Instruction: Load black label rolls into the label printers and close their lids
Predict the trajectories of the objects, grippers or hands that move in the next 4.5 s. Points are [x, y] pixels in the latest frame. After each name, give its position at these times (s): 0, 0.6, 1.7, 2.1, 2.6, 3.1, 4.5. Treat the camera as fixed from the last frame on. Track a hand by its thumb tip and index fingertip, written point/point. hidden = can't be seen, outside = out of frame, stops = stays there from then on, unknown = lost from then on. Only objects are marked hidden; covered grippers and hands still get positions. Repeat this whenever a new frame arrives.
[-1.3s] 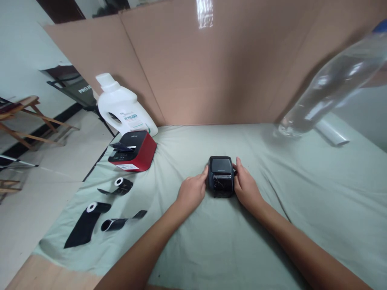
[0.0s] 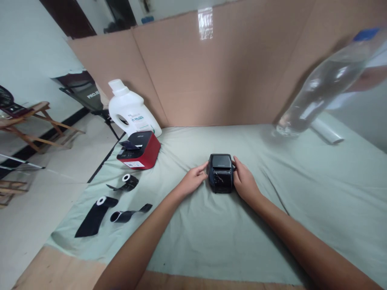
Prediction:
narrow black label roll: hidden hidden [220, 165] [220, 165] [221, 163] [199, 164] [110, 197]
left hand: [207, 175]/[209, 162] [206, 176]/[209, 161] [206, 168]/[208, 152] [211, 158]/[210, 159] [219, 165]/[221, 163] [198, 166]/[201, 163] [122, 196]/[119, 188]

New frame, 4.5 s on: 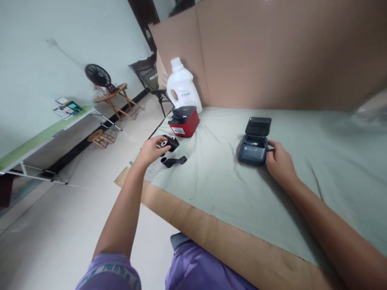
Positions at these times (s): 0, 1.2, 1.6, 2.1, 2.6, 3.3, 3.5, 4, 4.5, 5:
small black label printer: [253, 149] [255, 149] [255, 149] [255, 149] [255, 149] [256, 145] [256, 145] [255, 144] [254, 143] [298, 138]
narrow black label roll: [164, 145] hidden [173, 152] stops
narrow black label roll: [167, 162] [184, 149] [249, 134] [253, 139] [255, 138] [256, 139] [256, 139] hidden hidden hidden
left hand: [170, 147]/[169, 142] [187, 153]/[186, 142] [250, 134]/[247, 130] [256, 162]/[252, 146] [249, 159]/[257, 146] [251, 154]/[256, 150] [249, 154]/[255, 151] [249, 154]/[255, 152] [254, 161]/[258, 160] [265, 189]/[273, 184]
right hand: [269, 152]/[266, 141] [268, 146]/[266, 132] [253, 134]/[251, 136] [260, 139]/[260, 140] [263, 140]/[261, 138] [263, 128]/[263, 129] [267, 123]/[264, 119] [260, 141]/[257, 134] [248, 143]/[255, 137] [290, 143]/[300, 126]

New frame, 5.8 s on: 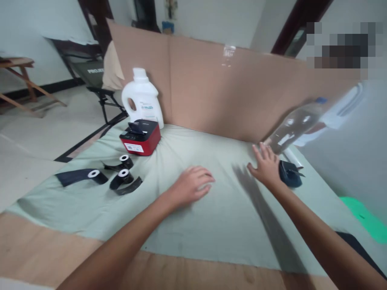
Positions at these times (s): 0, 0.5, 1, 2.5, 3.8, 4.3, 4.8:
red and black label printer: [141, 137] [141, 137] [154, 135] [220, 174] stops
left hand: [209, 185]/[214, 183] [128, 129]/[134, 133] [141, 129]/[147, 135] [211, 176]/[206, 158] [207, 174]/[198, 178] stops

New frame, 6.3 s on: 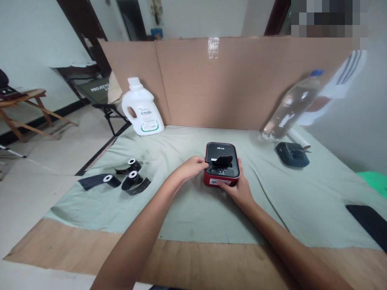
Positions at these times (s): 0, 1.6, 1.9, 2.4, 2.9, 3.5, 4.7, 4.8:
narrow black label roll: hidden [224, 160] [224, 151] [144, 136] [145, 138] [146, 145] stops
left hand: [209, 166]/[206, 169] [218, 164]/[221, 161] [220, 160]/[221, 153] [150, 138]/[145, 136] [147, 141]/[144, 138] [149, 146]/[145, 144] [113, 177]/[113, 172] [113, 179]/[114, 173]

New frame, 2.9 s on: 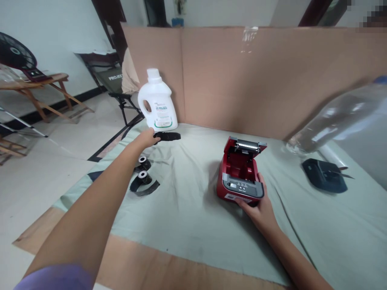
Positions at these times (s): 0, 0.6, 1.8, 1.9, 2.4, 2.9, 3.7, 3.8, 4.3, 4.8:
red and black label printer: [241, 177] [240, 176] [241, 178] [241, 178] [240, 176] [241, 178] [257, 190] stops
wide black label roll: hidden hidden [118, 177] [118, 177] [117, 176] [116, 167] [252, 159] [262, 150] [248, 172] [246, 174]
narrow black label roll: [157, 136] [158, 143] stops
left hand: [159, 139]/[156, 135] [161, 144]/[156, 142] [122, 175]/[123, 169] [122, 177]/[124, 171] [124, 176]/[119, 163] [128, 165]/[97, 141] [253, 168]/[242, 146] [256, 176]/[248, 159] [263, 197]/[262, 209] [256, 194]/[259, 209]
right hand: [236, 197]/[258, 171] [236, 197]/[257, 172] [238, 197]/[255, 169] [237, 197]/[255, 169] [237, 198]/[257, 170] [244, 195]/[268, 168] [260, 163]/[253, 156] [266, 157]/[260, 151] [248, 170]/[241, 167] [242, 169]/[239, 169]

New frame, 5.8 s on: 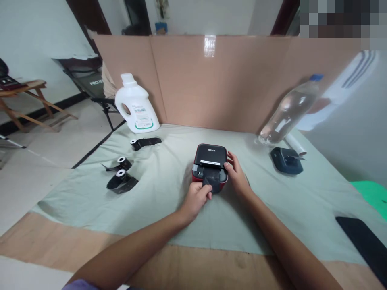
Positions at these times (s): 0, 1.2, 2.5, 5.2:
red and black label printer: [210, 165] [210, 161] [210, 166] [134, 138]
narrow black label roll: [136, 145] [136, 145] [140, 169] [139, 170]
left hand: [213, 186]/[210, 198] [199, 164]/[197, 156] [144, 169]/[136, 170] [205, 213]/[209, 193]

